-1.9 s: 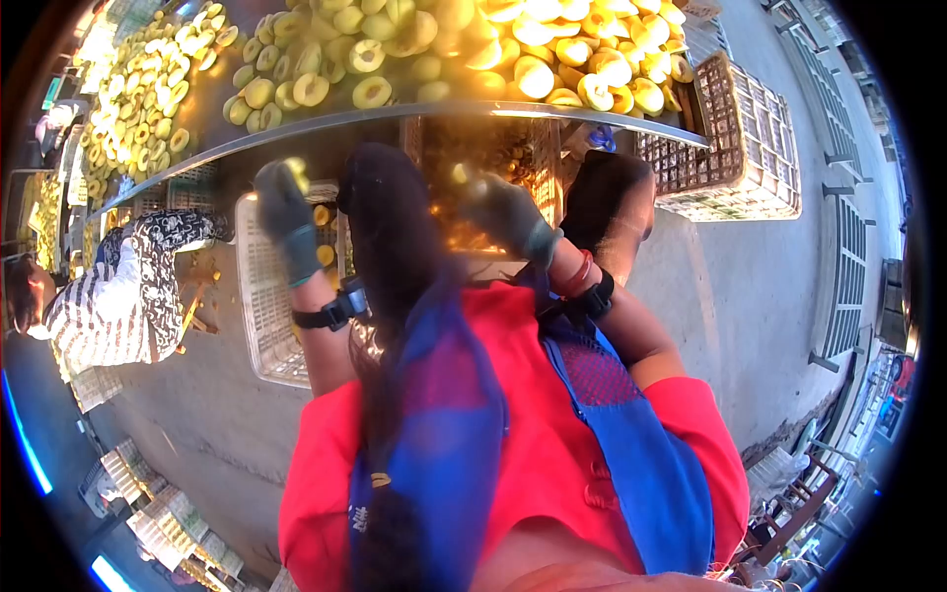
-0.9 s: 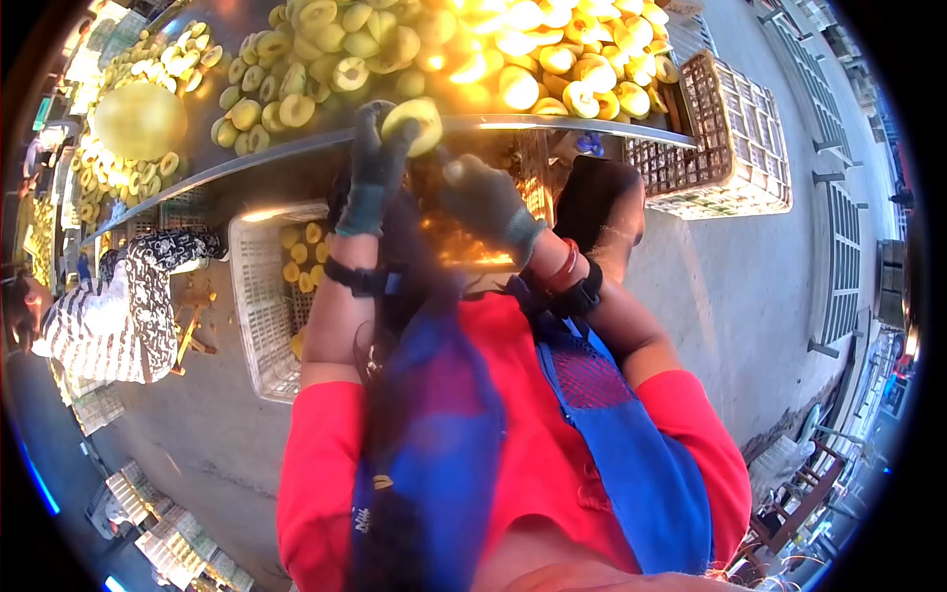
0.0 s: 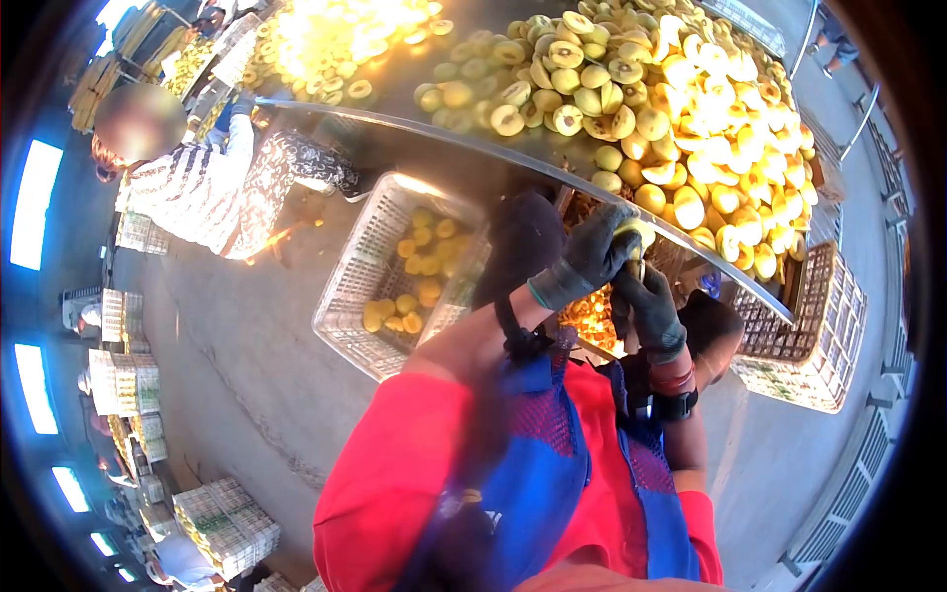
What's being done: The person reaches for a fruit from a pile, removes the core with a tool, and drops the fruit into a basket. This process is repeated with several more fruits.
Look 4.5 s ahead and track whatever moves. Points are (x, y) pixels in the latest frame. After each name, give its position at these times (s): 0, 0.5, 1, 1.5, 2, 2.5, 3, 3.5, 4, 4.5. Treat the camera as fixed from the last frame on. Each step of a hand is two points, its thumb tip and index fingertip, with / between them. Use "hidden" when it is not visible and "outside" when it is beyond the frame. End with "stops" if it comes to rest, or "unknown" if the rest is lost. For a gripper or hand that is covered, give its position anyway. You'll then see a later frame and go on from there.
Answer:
wooden-handled coring tool: (638, 266) (625, 277) (636, 263) (768, 385) (708, 267) (681, 269) (670, 280) (645, 301) (624, 279) (615, 265)
yellow peach half: (635, 235) (608, 217) (449, 191) hidden hidden hidden hidden hidden hidden hidden
yellow peach half: (567, 120) (567, 120) (567, 120) (567, 120) (567, 120) (572, 115) (596, 144) (598, 227) (596, 242) (623, 253)
left hand: (635, 235)/(636, 216) (585, 200)/(592, 196) (431, 184)/(423, 176) (450, 182)/(439, 169) (493, 167)/(479, 147) (579, 126)/(565, 100) (606, 156)/(594, 136) (602, 227)/(601, 202) (577, 228)/(593, 223) (604, 247)/(620, 226)
right hand: (620, 273)/(616, 282) (618, 280)/(610, 287) (622, 268)/(622, 263) (802, 352)/(747, 434) (742, 275)/(641, 320) (708, 262)/(684, 249) (690, 277)/(678, 266) (664, 284)/(652, 288) (603, 290)/(618, 281) (591, 285)/(608, 283)

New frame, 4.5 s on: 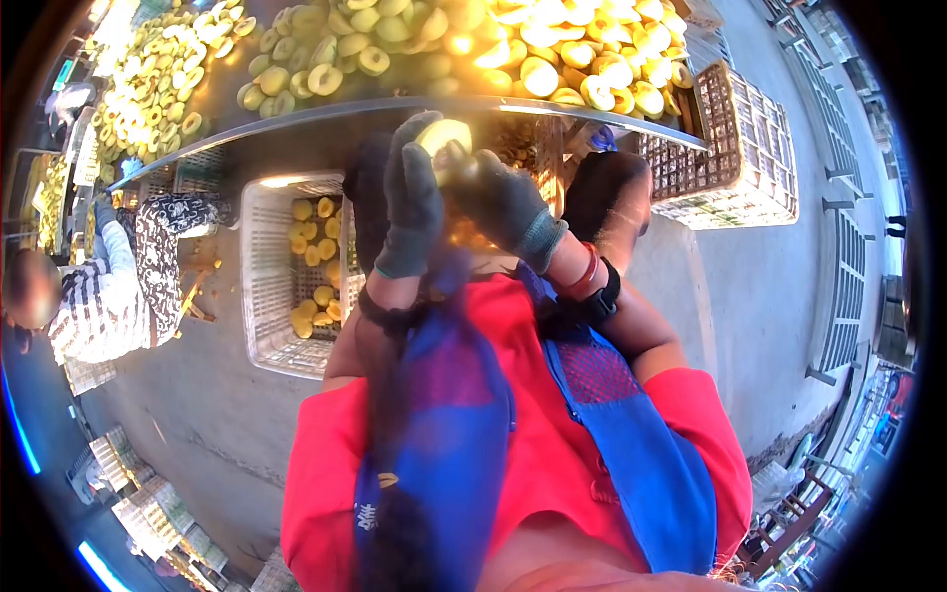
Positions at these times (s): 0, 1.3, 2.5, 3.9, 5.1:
wooden-handled coring tool: (462, 160) (476, 183) (483, 158) (466, 171) (467, 189)
yellow peach half: (445, 142) (311, 158) hidden hidden hidden
yellow peach half: (371, 61) (371, 61) (402, 68) (473, 140) (483, 160)
left hand: (416, 145)/(435, 118) (299, 149)/(299, 150) (397, 72)/(407, 65) (430, 127)/(470, 114) (438, 124)/(482, 142)
right hand: (444, 191)/(464, 181) (468, 200)/(454, 191) (471, 174)/(484, 170) (449, 201)/(443, 181) (451, 213)/(453, 208)

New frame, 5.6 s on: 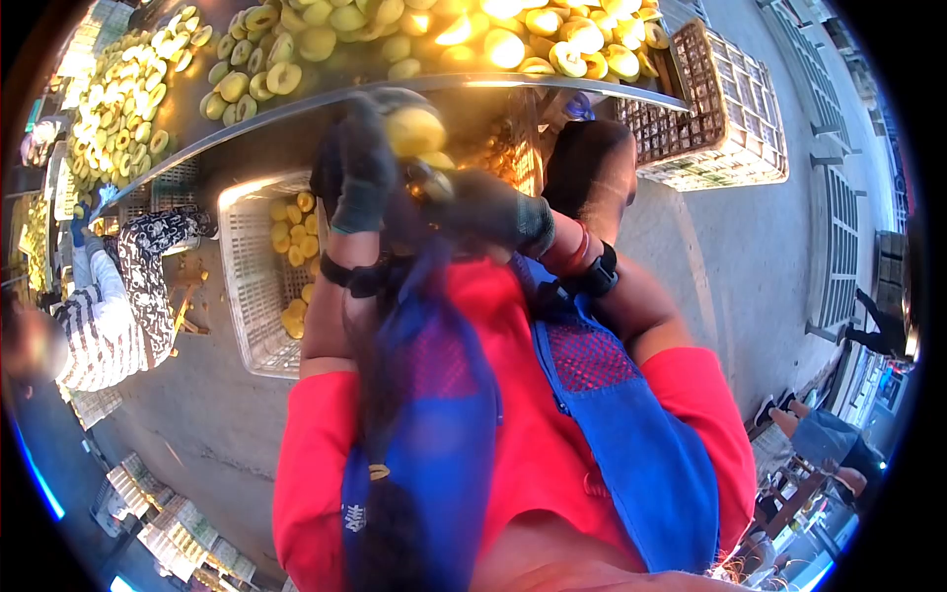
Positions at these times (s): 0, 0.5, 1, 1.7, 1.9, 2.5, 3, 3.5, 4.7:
wooden-handled coring tool: (432, 182) (462, 174) (459, 166) (456, 138) (446, 116) (447, 126) (449, 147) (438, 174) (456, 138)
yellow peach half: hidden hidden hidden (392, 51) (419, 81) (433, 96) (439, 112) (406, 110) (422, 137)
left hand: (381, 94)/(418, 100) (221, 212)/(208, 227) (355, 37)/(345, 43) (388, 52)/(392, 41) (403, 70)/(410, 58) (426, 102)/(414, 80) (429, 114)/(423, 92) (402, 107)/(409, 99) (393, 128)/(426, 115)
right hand: (424, 209)/(420, 207) (450, 197)/(455, 199) (450, 187)/(451, 190) (441, 158)/(447, 158) (430, 145)/(447, 131) (430, 156)/(437, 141) (430, 176)/(434, 182) (437, 210)/(429, 209) (458, 158)/(470, 141)

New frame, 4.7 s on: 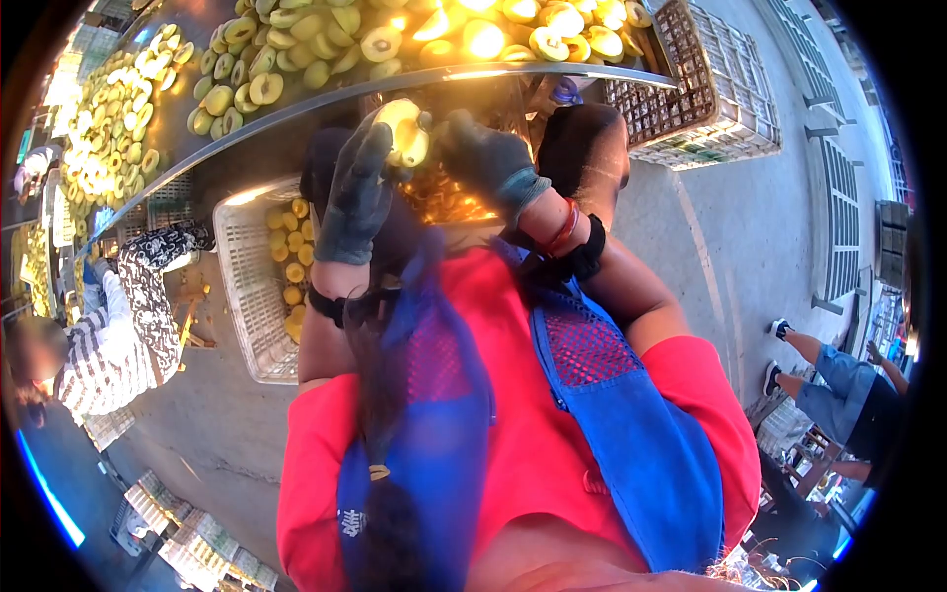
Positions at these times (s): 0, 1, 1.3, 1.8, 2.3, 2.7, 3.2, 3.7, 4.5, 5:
wooden-handled coring tool: (438, 132) (427, 134) (419, 139) (444, 146) (449, 154) (451, 136) (438, 128) (438, 129) (436, 149) (428, 150)
yellow peach half: (401, 133) (364, 150) (347, 157) hidden hidden hidden hidden hidden hidden hidden
yellow peach half: (380, 43) (380, 43) (380, 43) (380, 43) (385, 41) (378, 52) (410, 98) (421, 101) (424, 118) (427, 114)
left hand: (370, 128)/(404, 111) (310, 142)/(380, 120) (297, 153)/(359, 131) (258, 206)/(236, 191) (384, 46)/(371, 24) (388, 65)/(358, 42) (412, 107)/(404, 83) (405, 107)/(408, 82) (416, 114)/(407, 94) (399, 106)/(415, 90)
right hand: (442, 152)/(453, 133) (440, 155)/(438, 153) (422, 163)/(435, 144) (442, 162)/(449, 148) (453, 169)/(455, 165) (445, 150)/(455, 138) (422, 155)/(442, 138) (420, 161)/(431, 140) (425, 181)/(418, 179) (418, 185)/(408, 176)

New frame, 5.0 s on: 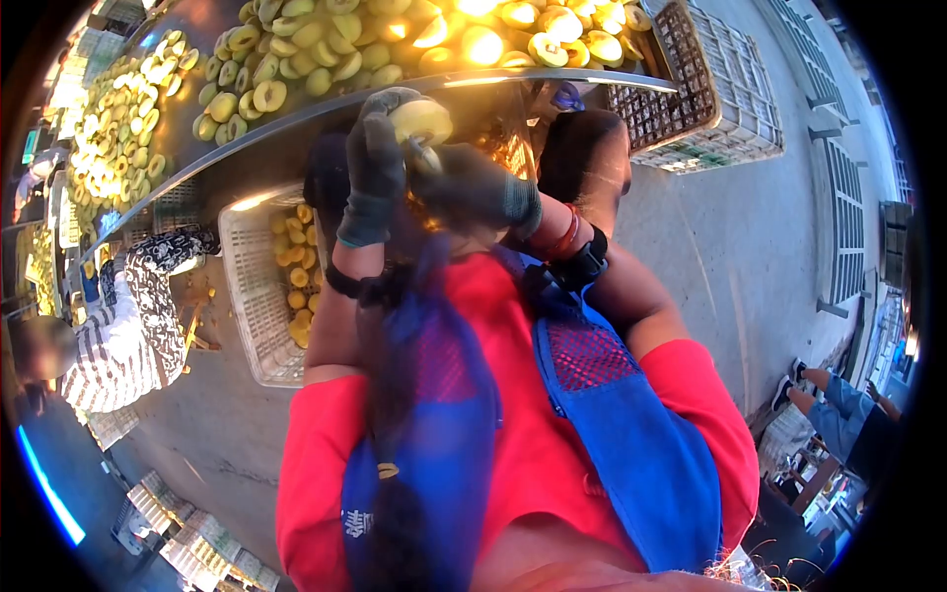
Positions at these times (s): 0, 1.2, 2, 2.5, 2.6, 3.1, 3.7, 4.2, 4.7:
wooden-handled coring tool: (425, 158) (445, 181) (449, 140) (445, 137) (444, 136) (438, 132) (429, 161) (434, 165) (455, 147)
yellow peach half: hidden hidden (366, 54) (402, 111) (405, 105) (406, 108) (412, 130) (283, 173) hidden
left hand: (393, 115)/(411, 99) (217, 203)/(215, 210) (365, 67)/(357, 49) (402, 110)/(407, 101) (405, 109)/(412, 97) (387, 116)/(397, 92) (395, 122)/(415, 104) (268, 170)/(268, 166) (345, 59)/(321, 48)
right hand: (415, 193)/(405, 184) (444, 199)/(448, 198) (434, 154)/(438, 155) (424, 117)/(421, 111) (419, 117)/(436, 98) (412, 161)/(428, 149) (416, 184)/(423, 197) (427, 192)/(423, 175) (444, 172)/(451, 171)

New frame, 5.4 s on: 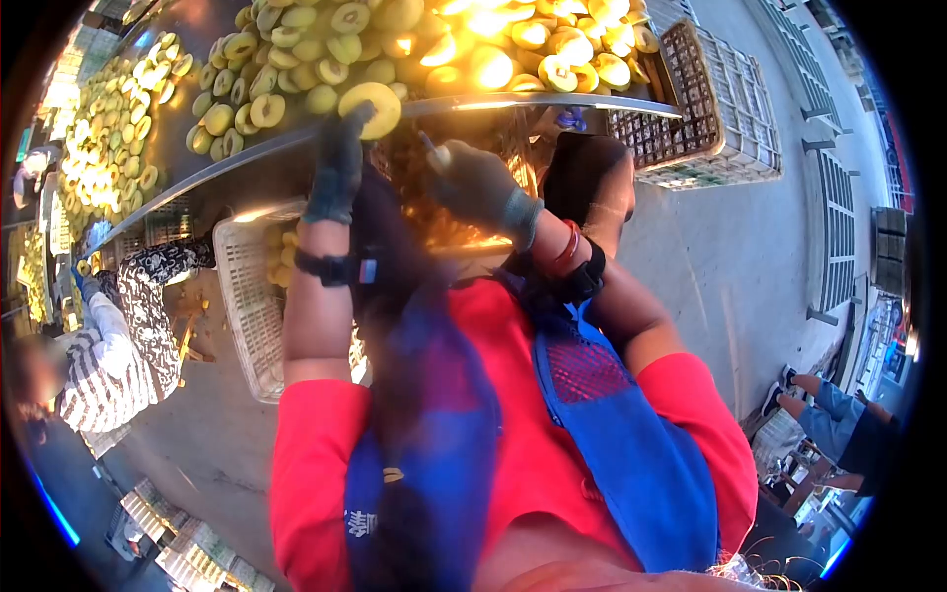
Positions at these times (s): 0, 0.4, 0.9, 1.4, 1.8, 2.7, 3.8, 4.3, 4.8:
wooden-handled coring tool: (436, 154) (430, 170) (430, 200) (452, 204) (449, 196) (459, 142) (453, 168) (458, 169) (447, 190)
yellow peach half: (370, 110) (410, 185) (426, 199) (290, 204) hidden hidden hidden hidden hidden
yellow peach half: hidden hidden hidden hidden hidden (401, 110) (416, 153) (428, 161) (429, 166)
left hand: (366, 106)/(373, 102) (390, 155)/(399, 131) (389, 166)/(414, 149) (275, 188)/(267, 176) (298, 100)/(272, 94) (408, 115)/(383, 88) (421, 156)/(406, 132) (417, 171)/(400, 137) (420, 177)/(410, 139)
right hand: (427, 184)/(442, 170) (419, 203)/(425, 184) (420, 234)/(418, 229) (447, 243)/(438, 233) (443, 217)/(446, 219) (434, 165)/(455, 147) (447, 196)/(465, 182) (439, 199)/(455, 184) (436, 223)/(425, 203)

